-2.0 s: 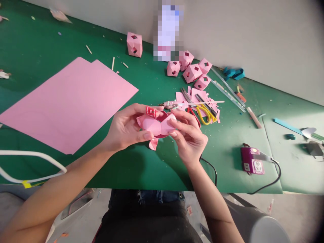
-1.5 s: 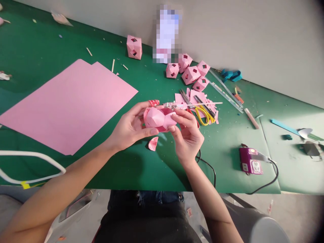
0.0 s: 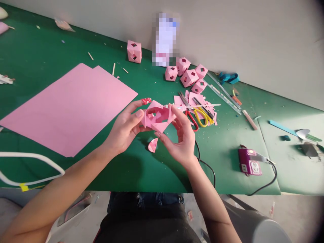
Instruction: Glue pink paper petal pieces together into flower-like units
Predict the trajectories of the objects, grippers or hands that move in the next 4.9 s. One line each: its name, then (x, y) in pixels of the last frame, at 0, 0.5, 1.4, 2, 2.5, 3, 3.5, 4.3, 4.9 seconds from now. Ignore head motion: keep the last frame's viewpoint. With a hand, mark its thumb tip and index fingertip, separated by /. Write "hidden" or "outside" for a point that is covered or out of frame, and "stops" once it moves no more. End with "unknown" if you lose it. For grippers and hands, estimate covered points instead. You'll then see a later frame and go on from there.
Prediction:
partly assembled pink paper ball: (158, 117) (154, 119) (154, 118) (156, 116) (157, 116) (156, 116) (142, 99) (148, 90) (146, 89)
pink paper petal piece: hidden hidden (172, 117) (167, 124) (161, 130) (161, 130) (150, 119) stops
left hand: (145, 109)/(150, 102) (147, 106)/(152, 106) (156, 112)/(157, 108) (154, 119)/(154, 109) (156, 120)/(154, 110) (156, 120)/(155, 111) (135, 93)/(136, 98) (142, 81)/(139, 80) (134, 80)/(135, 76)
right hand: (157, 133)/(170, 107) (154, 136)/(166, 107) (165, 123)/(171, 109) (160, 130)/(169, 106) (165, 126)/(169, 111) (164, 126)/(167, 109) (176, 122)/(175, 109) (177, 123)/(172, 113) (179, 119)/(175, 117)

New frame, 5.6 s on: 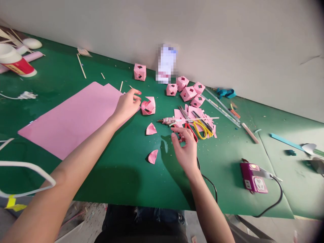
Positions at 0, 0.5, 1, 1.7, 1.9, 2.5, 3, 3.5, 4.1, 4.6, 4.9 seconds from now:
pink paper petal piece: (151, 130) (151, 130) (151, 130) (155, 133) (157, 134) (159, 138) stops
left hand: (137, 101)/(141, 94) (148, 114)/(152, 93) (153, 121)/(150, 113) (155, 129)/(154, 120) (157, 131)/(156, 123) (161, 139)/(159, 126) (156, 134)/(156, 125) (157, 135)/(157, 126) (159, 134)/(155, 130) (158, 135)/(156, 131) (157, 136)/(157, 132)
right hand: (174, 133)/(170, 130) (172, 135)/(168, 131) (169, 136)/(165, 133) (160, 137)/(162, 131) (161, 136)/(162, 134) (164, 135)/(161, 133) (160, 136)/(159, 135) (161, 135)/(159, 140) (160, 137)/(161, 142) stops

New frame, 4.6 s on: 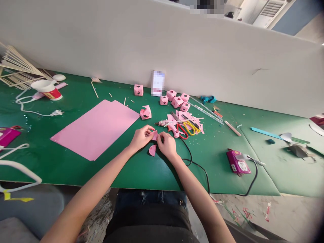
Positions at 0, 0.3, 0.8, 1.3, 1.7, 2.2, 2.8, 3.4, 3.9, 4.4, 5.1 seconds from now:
pink paper petal piece: (154, 136) (154, 136) (154, 136) (153, 134) (149, 130) (148, 129) (146, 127) (151, 130) (153, 132) (152, 131) (150, 130)
left hand: (156, 133)/(154, 131) (155, 134)/(154, 131) (154, 133)/(154, 130) (153, 131)/(152, 129) (147, 130)/(147, 126) (146, 129)/(146, 125) (144, 127)/(143, 124) (150, 127)/(148, 124) (151, 129)/(150, 125) (151, 128)/(149, 124) (149, 128)/(147, 125)
right hand: (158, 136)/(157, 139) (157, 137)/(157, 140) (157, 135)/(157, 139) (165, 130)/(164, 134) (172, 128)/(175, 129) (167, 130)/(176, 129) (168, 129)/(175, 129) (151, 130)/(147, 137) (149, 134)/(149, 138) (148, 137)/(149, 139) (160, 131)/(161, 139)

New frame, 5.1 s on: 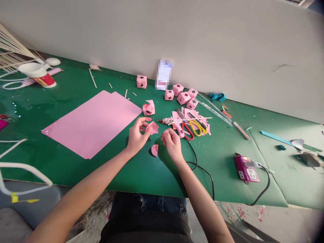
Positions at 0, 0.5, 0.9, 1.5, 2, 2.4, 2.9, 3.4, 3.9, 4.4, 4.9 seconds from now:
pink paper petal piece: (153, 128) (154, 130) (156, 131) (158, 133) (158, 134) (157, 134) (157, 134) (152, 129) (149, 126) stops
left hand: (152, 126)/(150, 122) (154, 127)/(152, 123) (156, 129)/(154, 124) (157, 130)/(155, 125) (157, 132)/(157, 126) (156, 132)/(156, 125) (156, 131)/(154, 125) (149, 128)/(149, 122) (146, 126)/(146, 120) stops
right hand: (165, 130)/(164, 139) (164, 130)/(167, 141) (157, 131)/(158, 130) (162, 132)/(160, 134) (161, 133)/(159, 137) (160, 133)/(159, 137) (159, 133)/(159, 138) (170, 127)/(181, 128) (175, 126)/(180, 126) (171, 129)/(175, 129) (171, 129)/(174, 129)

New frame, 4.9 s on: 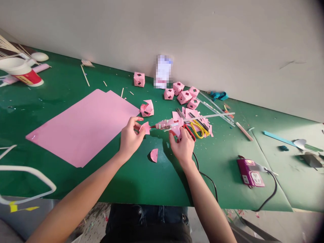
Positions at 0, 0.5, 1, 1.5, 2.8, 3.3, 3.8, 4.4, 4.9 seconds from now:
pink paper petal piece: (145, 128) (146, 128) (145, 128) (145, 129) (147, 130) (145, 129) (145, 129) (146, 129) (151, 133)
left hand: (143, 128)/(143, 122) (143, 128)/(142, 121) (143, 128)/(142, 121) (143, 128)/(142, 121) (145, 130)/(144, 122) (144, 129)/(143, 122) (144, 129)/(143, 122) (144, 128)/(142, 121) (150, 130)/(147, 123)

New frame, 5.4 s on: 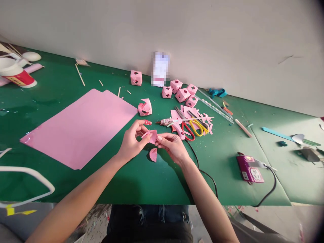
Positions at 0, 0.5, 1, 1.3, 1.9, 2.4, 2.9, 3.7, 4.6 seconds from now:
left hand: (151, 134)/(149, 126) (152, 136)/(151, 128) (153, 136)/(152, 129) (153, 136)/(153, 129) (153, 140)/(157, 133) (151, 134)/(149, 126) (154, 137)/(153, 129) (154, 135)/(152, 127) (152, 133)/(147, 126)
right hand: (157, 137)/(156, 137) (153, 136)/(158, 143) (154, 137)/(159, 143) (154, 137)/(159, 143) (154, 143)/(156, 145) (161, 136)/(158, 141) (154, 138)/(159, 145) (156, 136)/(157, 140) (156, 135)/(153, 140)

